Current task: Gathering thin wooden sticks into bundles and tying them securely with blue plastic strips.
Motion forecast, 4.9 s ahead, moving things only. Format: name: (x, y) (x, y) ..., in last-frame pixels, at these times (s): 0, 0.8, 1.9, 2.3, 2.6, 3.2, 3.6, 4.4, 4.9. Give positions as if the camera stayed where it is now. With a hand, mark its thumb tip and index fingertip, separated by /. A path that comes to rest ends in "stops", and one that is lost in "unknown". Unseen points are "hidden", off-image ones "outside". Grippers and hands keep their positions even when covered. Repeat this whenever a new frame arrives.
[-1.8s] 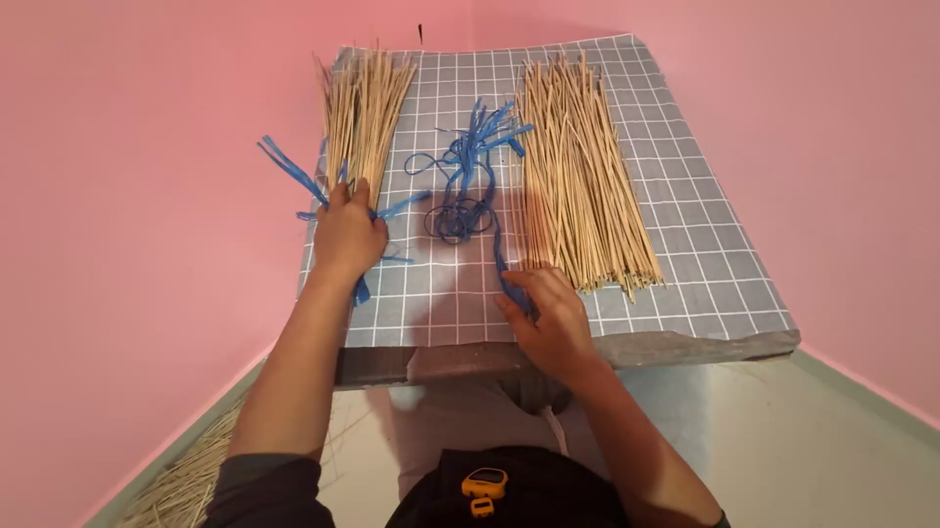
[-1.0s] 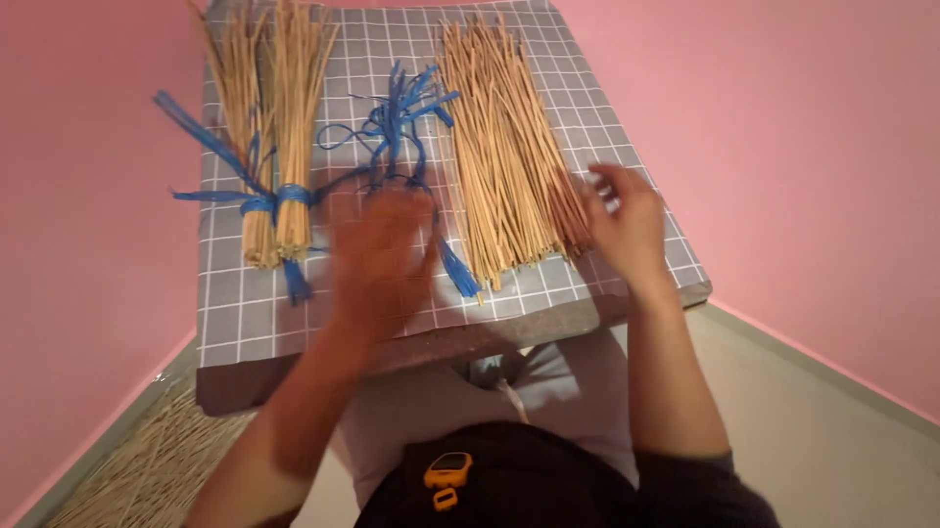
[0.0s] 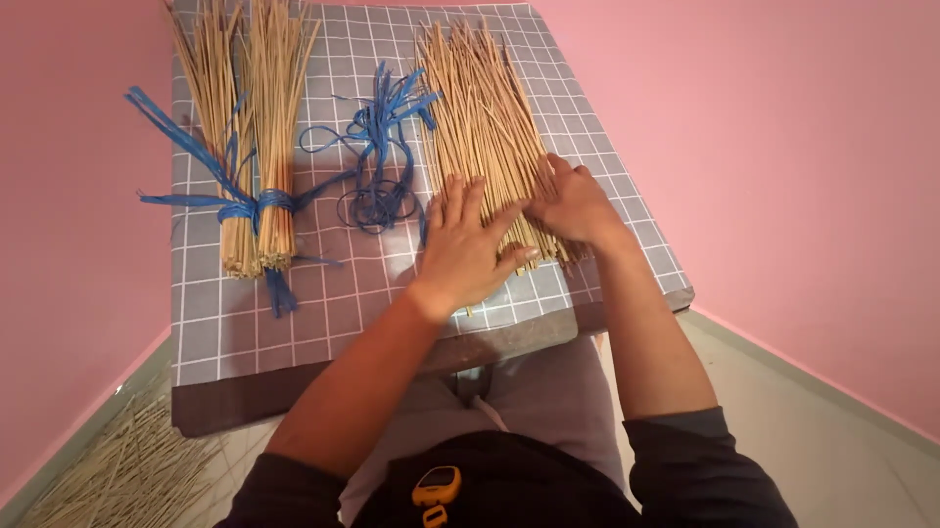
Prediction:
large bunch of thin wooden sticks: hidden (525, 136) (546, 123) (540, 133) (532, 129) (519, 124) (568, 115) (745, 99) (487, 110)
left hand: (534, 249)/(518, 202) (530, 252)/(506, 208) (526, 249)/(512, 220) (528, 250)/(510, 219) (529, 251)/(510, 220) (530, 255)/(510, 198) (529, 251)/(517, 213) (547, 279)/(537, 229) (493, 277)/(451, 161)
right hand: (519, 206)/(551, 159) (541, 202)/(564, 148) (558, 207)/(562, 191) (529, 205)/(564, 178) (559, 182)/(570, 167) (547, 176)/(564, 162) (615, 169)/(619, 148) (785, 197)/(804, 194) (447, 257)/(444, 231)

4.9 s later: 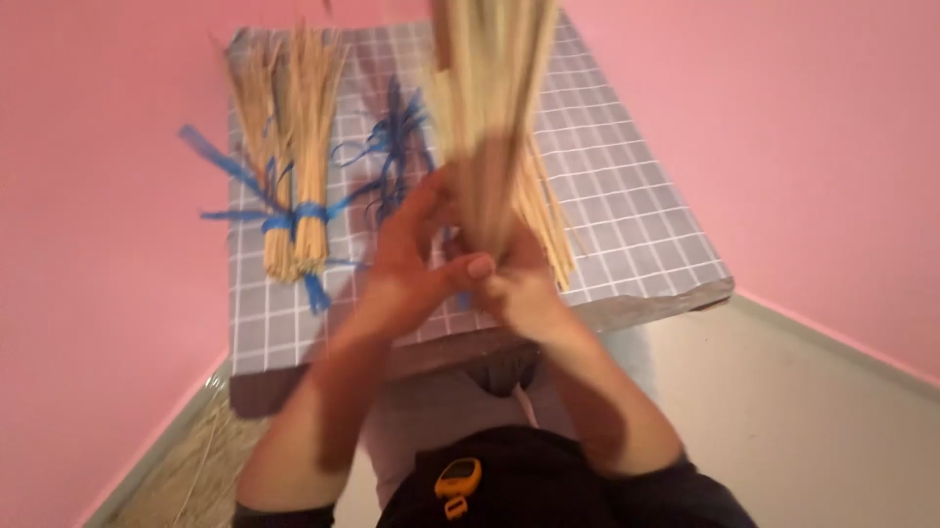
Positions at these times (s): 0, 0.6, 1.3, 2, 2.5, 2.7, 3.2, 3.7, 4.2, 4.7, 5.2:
large bunch of thin wooden sticks: (489, 117) (336, 139) (396, 147) (426, 139) (300, 157) (367, 144) (394, 144) (386, 122) (389, 123) (412, 118) (399, 115)
small bunch of thin wooden sticks: hidden hidden hidden hidden hidden hidden (522, 165) (527, 143) (527, 151) (500, 123) (491, 136)
left hand: (497, 274)/(460, 167) (435, 247)/(406, 223) (441, 237)/(443, 229) (490, 277)/(487, 216) (379, 192)/(386, 237) (430, 217)/(427, 246) (441, 224)/(433, 252) (444, 219)/(432, 253) (442, 217)/(434, 250) (463, 176)/(463, 195) (460, 164)/(463, 180)
right hand: (458, 256)/(458, 233) (371, 299)/(391, 263) (395, 282)/(405, 279) (441, 283)/(448, 242) (509, 233)/(527, 228) (488, 226)/(517, 201) (531, 200)/(538, 183) (553, 205)/(558, 183) (546, 204)/(554, 180) (513, 207)/(531, 174) (512, 216)/(524, 185)

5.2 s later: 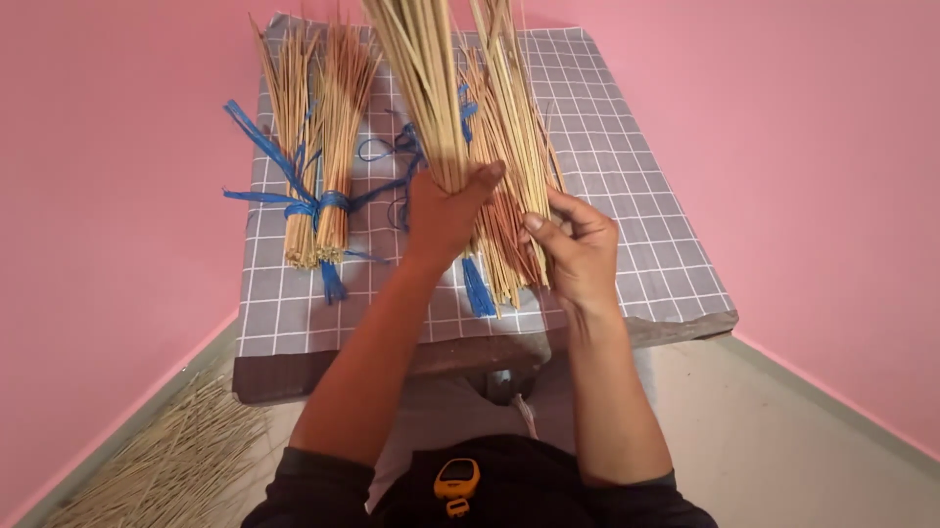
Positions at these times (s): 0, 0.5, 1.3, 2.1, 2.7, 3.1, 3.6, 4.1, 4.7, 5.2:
large bunch of thin wooden sticks: (435, 110) (382, 122) (383, 121) (472, 118) (461, 124) (384, 140) (428, 119) (461, 128) (410, 129) (369, 121)
small bunch of thin wooden sticks: (520, 139) (477, 127) hidden hidden hidden hidden hidden hidden hidden hidden
long blue plastic strip: (472, 276) (472, 276) (472, 276) (472, 276) (472, 276) (468, 240) (505, 254) (539, 237) (741, 269) (549, 255)
left hand: (490, 164)/(490, 180) (455, 179)/(347, 135) (442, 178)/(462, 182) (478, 244)/(464, 212) (456, 262)/(446, 241) (433, 218)/(427, 214) (467, 230)/(459, 184) (482, 231)/(472, 223) (448, 206)/(439, 207) (431, 169)/(426, 165)
right hand: (533, 220)/(546, 191) (489, 226)/(505, 191) (450, 222)/(456, 189) (397, 199)/(429, 141) (396, 168)/(406, 177) (464, 218)/(471, 194) (505, 238)/(478, 238) (620, 231)/(596, 226) outside (625, 251)/(612, 221)

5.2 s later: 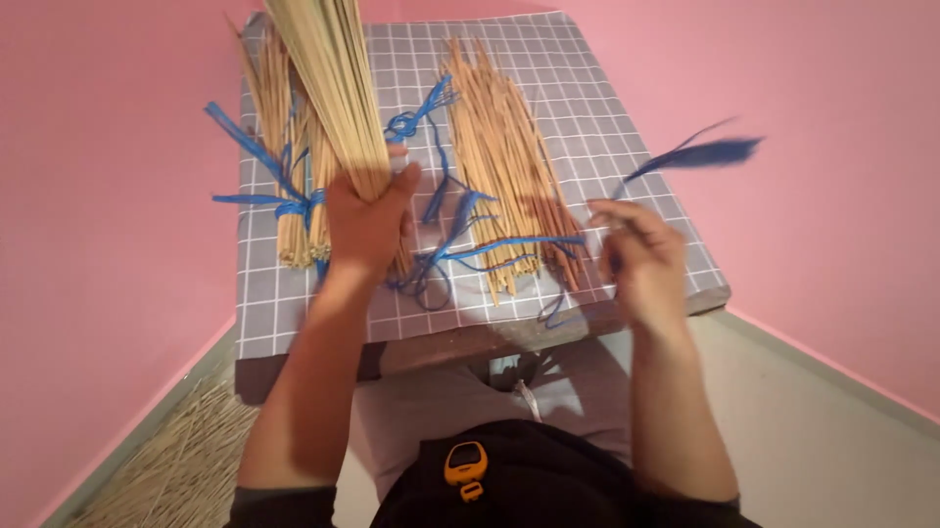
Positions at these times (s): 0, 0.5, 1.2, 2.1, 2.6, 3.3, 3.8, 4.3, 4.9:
large bunch of thin wooden sticks: (348, 117) (279, 129) (317, 142) (372, 137) (270, 211) (346, 281) (341, 279) (260, 239) (265, 253)
long blue plastic strip: (536, 242) (513, 206) (502, 223) (516, 245) (532, 239) (528, 146) (449, 213) (435, 223) (478, 263)
left hand: (414, 163)/(408, 159) (408, 165)/(401, 158) (447, 189)/(437, 172) (510, 262)/(496, 257) (479, 301)/(459, 275) (440, 309)/(463, 266) (473, 278)/(495, 163) (408, 202)/(395, 192) (436, 237)/(424, 224)
right hand: (613, 235)/(598, 206) (564, 245)/(497, 183) (498, 235)/(488, 242) (459, 307)/(449, 301) (488, 284)/(490, 268) (550, 176)/(574, 138) (477, 224)/(494, 157) (471, 297)/(460, 285) (485, 247)/(465, 228)

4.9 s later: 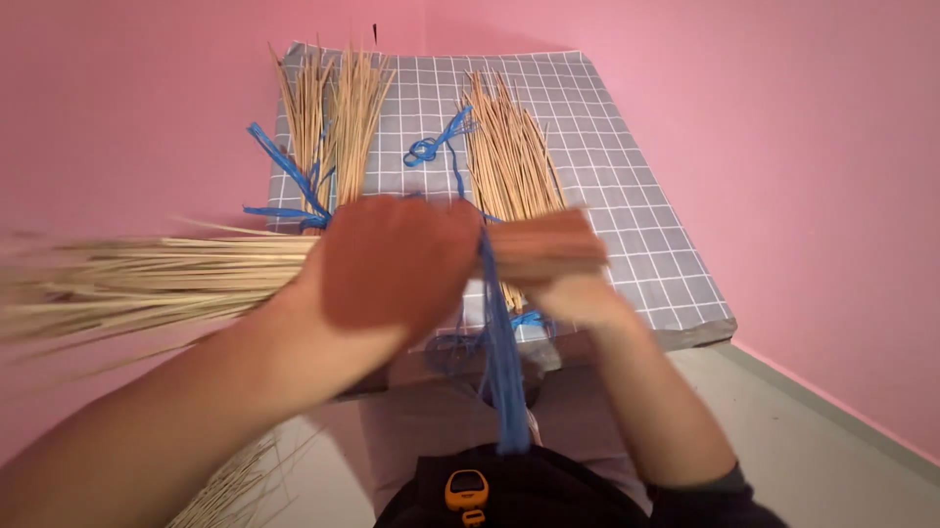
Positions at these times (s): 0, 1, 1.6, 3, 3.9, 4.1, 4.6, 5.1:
large bunch of thin wooden sticks: (286, 271) (300, 225) (300, 259) (387, 324) (427, 354) stops
long blue plastic strip: (492, 286) (502, 280) (495, 302) (534, 333) (460, 241) (461, 229) (465, 225) (466, 222)
left hand: (453, 260)/(442, 247) (453, 249)/(443, 260) (454, 280)/(450, 270) (517, 346)/(501, 329) (456, 223)/(469, 224) (461, 219)/(464, 226) (460, 234)/(459, 244) (460, 234)/(452, 227)
right hand: (499, 271)/(480, 252) (541, 241)/(542, 240) (551, 304)/(540, 299) (537, 305)/(533, 304) (494, 230)/(498, 251) (501, 223)/(487, 228) (481, 233)/(477, 216) (483, 233)/(488, 221)

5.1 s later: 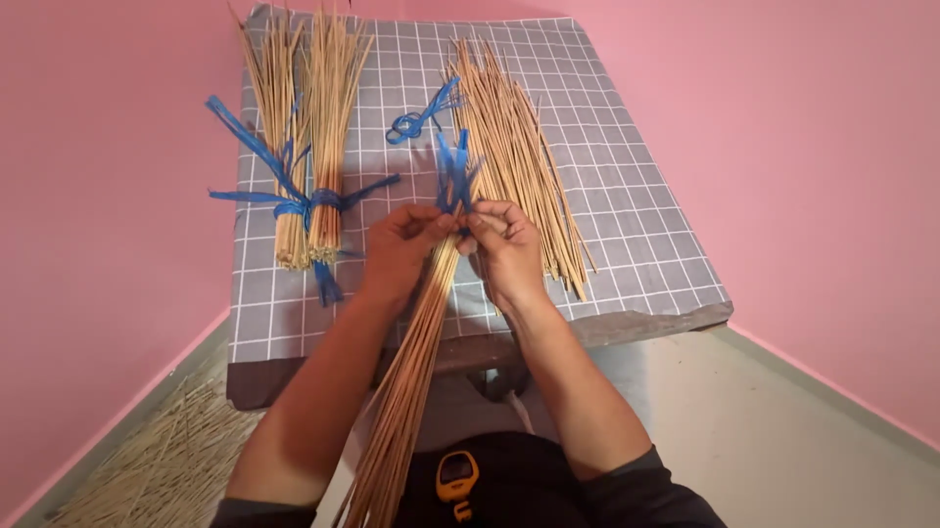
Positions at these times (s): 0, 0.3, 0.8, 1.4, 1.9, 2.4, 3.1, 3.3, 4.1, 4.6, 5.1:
large bunch of thin wooden sticks: (419, 340) (420, 341) (417, 334) (417, 337) (416, 346) (415, 347) (412, 341) (410, 338) (412, 337) (408, 325) (411, 336)
long blue plastic strip: (457, 208) (460, 216) (453, 217) (451, 226) (460, 234) (446, 235) (439, 229) (437, 224) (445, 227) (437, 214) (445, 220)
left hand: (450, 220)/(442, 213) (454, 227)/(453, 220) (455, 228)/(448, 229) (454, 231)/(447, 227) (455, 249)/(464, 224) (439, 236)/(448, 222) (434, 215)/(428, 247) (441, 219)/(426, 251) (445, 218)/(425, 234) (404, 195)/(393, 222) (413, 207)/(418, 221)
right hand: (474, 219)/(479, 207) (474, 225)/(478, 215) (456, 236)/(455, 228) (460, 224)/(453, 224) (472, 206)/(470, 225) (460, 239)/(496, 177) (433, 240)/(441, 228) (441, 231)/(441, 231) (472, 227)/(469, 237) (485, 231)/(483, 239) (425, 294)/(407, 283)

